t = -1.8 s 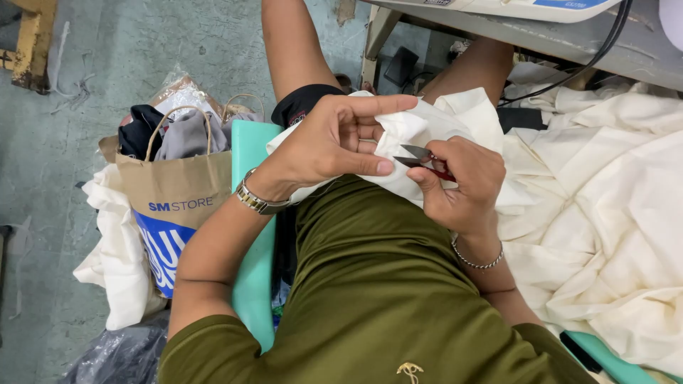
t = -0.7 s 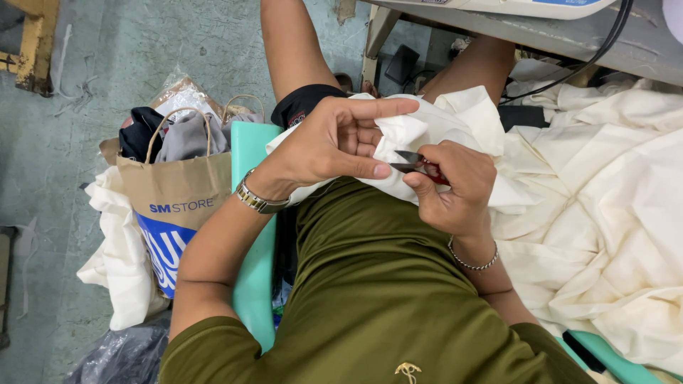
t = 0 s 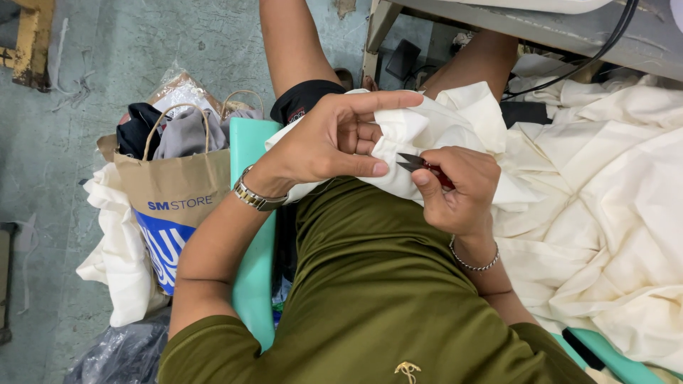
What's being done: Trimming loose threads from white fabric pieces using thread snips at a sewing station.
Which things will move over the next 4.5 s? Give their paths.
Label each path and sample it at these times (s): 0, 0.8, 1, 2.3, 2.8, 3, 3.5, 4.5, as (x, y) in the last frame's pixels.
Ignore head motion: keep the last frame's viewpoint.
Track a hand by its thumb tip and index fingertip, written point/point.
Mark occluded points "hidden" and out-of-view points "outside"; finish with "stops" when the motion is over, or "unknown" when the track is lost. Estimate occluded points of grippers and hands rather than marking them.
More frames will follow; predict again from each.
red thread snips: (426, 167) (425, 170) (424, 170) (420, 178) (395, 194) (393, 198) (424, 156) (422, 162)
left hand: (394, 172)/(423, 102) (398, 177)/(428, 109) (397, 176)/(427, 109) (396, 180)/(426, 109) (387, 131)/(400, 77) (385, 137)/(398, 82) (395, 165)/(417, 100) (385, 175)/(421, 116)
right hand: (418, 173)/(422, 167) (414, 180)/(425, 172) (416, 175)/(425, 173) (386, 177)/(407, 166) (387, 192)/(395, 190) (382, 197)/(392, 193) (406, 163)/(421, 152) (406, 165)/(419, 161)

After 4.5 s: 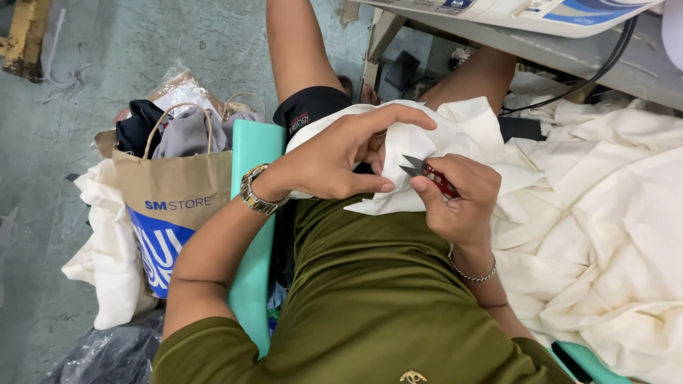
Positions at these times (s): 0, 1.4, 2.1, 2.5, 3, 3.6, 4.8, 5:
red thread snips: (429, 174) (425, 176) (419, 177) (421, 179) (411, 198) (441, 180) (427, 167) (424, 168)
left hand: (393, 185)/(432, 129) (389, 188)/(434, 136) (392, 197)/(437, 117) (399, 199)/(435, 112) (404, 157)/(415, 90) (402, 168)/(418, 95) (396, 189)/(429, 120) (392, 191)/(434, 124)
right hand: (414, 176)/(425, 172) (409, 173)/(420, 178) (403, 178)/(413, 181) (395, 188)/(416, 184) (386, 192)/(411, 203) (422, 189)/(432, 176) (412, 169)/(423, 168) (410, 165)/(422, 171)

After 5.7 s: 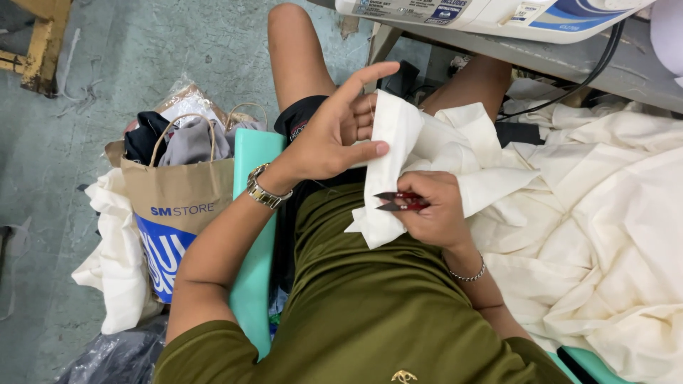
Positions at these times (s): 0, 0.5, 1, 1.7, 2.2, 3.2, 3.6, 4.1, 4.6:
red thread snips: (403, 202) (422, 167) (424, 165) (427, 165) (425, 167) (430, 175) (430, 165) (435, 167) (430, 165)
white fabric piece: (429, 153) (422, 142) (421, 139) (424, 139) (427, 138) (430, 144) (437, 136) (427, 140) (428, 137)
left hand: (392, 148)/(397, 68) (390, 152)/(406, 83) (394, 162)/(413, 95) (390, 175)/(421, 112) (392, 180)/(424, 113) (401, 165)/(411, 92) (402, 182)/(417, 107) (398, 186)/(412, 96) (397, 196)/(427, 110)
right hand: (378, 197)/(398, 203) (404, 176)/(418, 165) (406, 170)/(418, 166) (413, 165)/(420, 169) (412, 169)/(415, 174) (414, 181)/(420, 170) (413, 166)/(425, 169) (418, 168)/(430, 171) (415, 163)/(424, 173)

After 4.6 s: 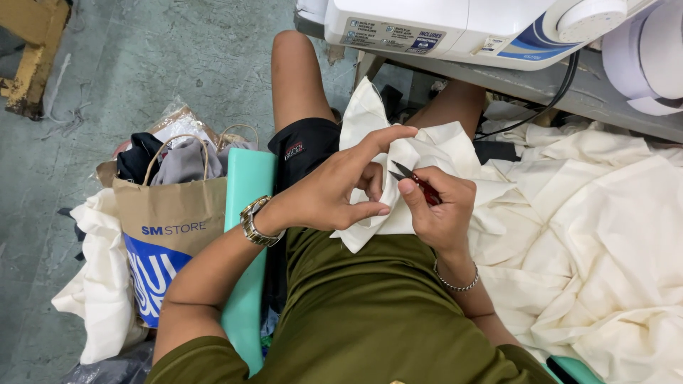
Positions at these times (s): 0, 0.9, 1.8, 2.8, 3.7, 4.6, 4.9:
red thread snips: (417, 182) (417, 184) (405, 207) (411, 181) (407, 187) (406, 190) (410, 192)
white fabric piece: (414, 157) (415, 157) (414, 169) (408, 157) (406, 162) stops
left hand: (388, 212)/(413, 133) (391, 212)/(410, 129) (385, 189)/(394, 112) (383, 189)/(403, 132) (386, 198)/(408, 135) (359, 120)/(358, 118) (327, 111)/(344, 88)
right hand: (403, 181)/(412, 190) (406, 184)/(410, 192) (379, 196)/(389, 198) (395, 182)/(403, 180) (392, 183)/(404, 192) (387, 180)/(406, 198) (386, 189)/(411, 198)

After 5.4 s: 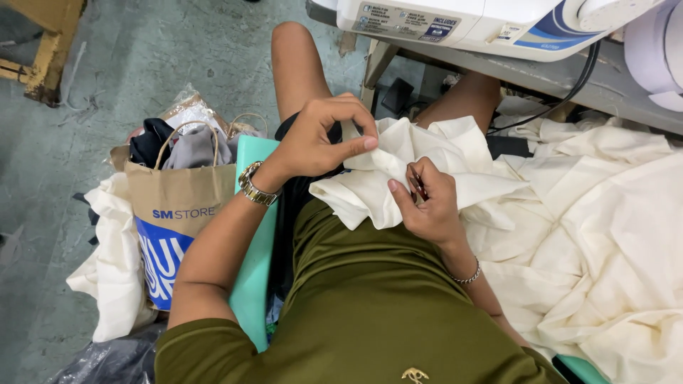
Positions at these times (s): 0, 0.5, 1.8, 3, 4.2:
red thread snips: (417, 186) (414, 182) (415, 153) (438, 147) (436, 155)
white fabric piece: (406, 160) (402, 158) (393, 169) (401, 169) (400, 165)
left hand: (381, 142)/(378, 143) (347, 99)/(347, 109) (372, 122)/(377, 132) (372, 138)/(372, 91) (386, 213)/(400, 210)
right hand: (393, 176)/(412, 190) (389, 176)/(408, 189) (394, 156)/(415, 160) (423, 151)/(424, 173) (430, 156)/(426, 157)

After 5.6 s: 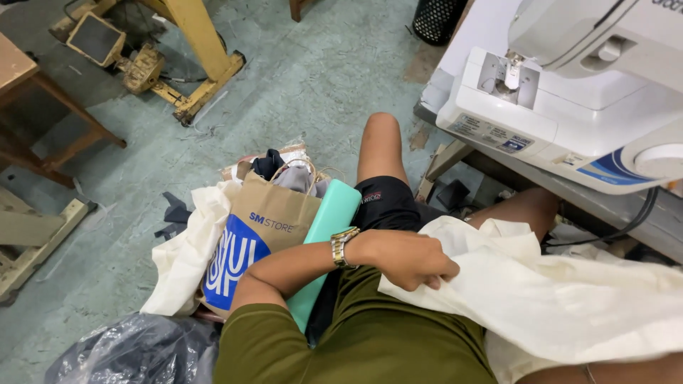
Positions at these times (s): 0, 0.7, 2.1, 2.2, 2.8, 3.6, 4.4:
red thread snips: hidden (565, 250) (467, 250) (464, 248) (463, 245) (462, 242) (463, 236)
white fabric piece: (518, 286) (490, 244) (493, 235) (496, 232) (496, 229) (496, 230) (502, 231)
left hand: (433, 290)/(428, 281) (451, 194)/(454, 195) (457, 208)/(459, 208) (459, 211)/(464, 209) (457, 211)/(462, 213) (459, 209)/(462, 210) (459, 210)/(465, 207)

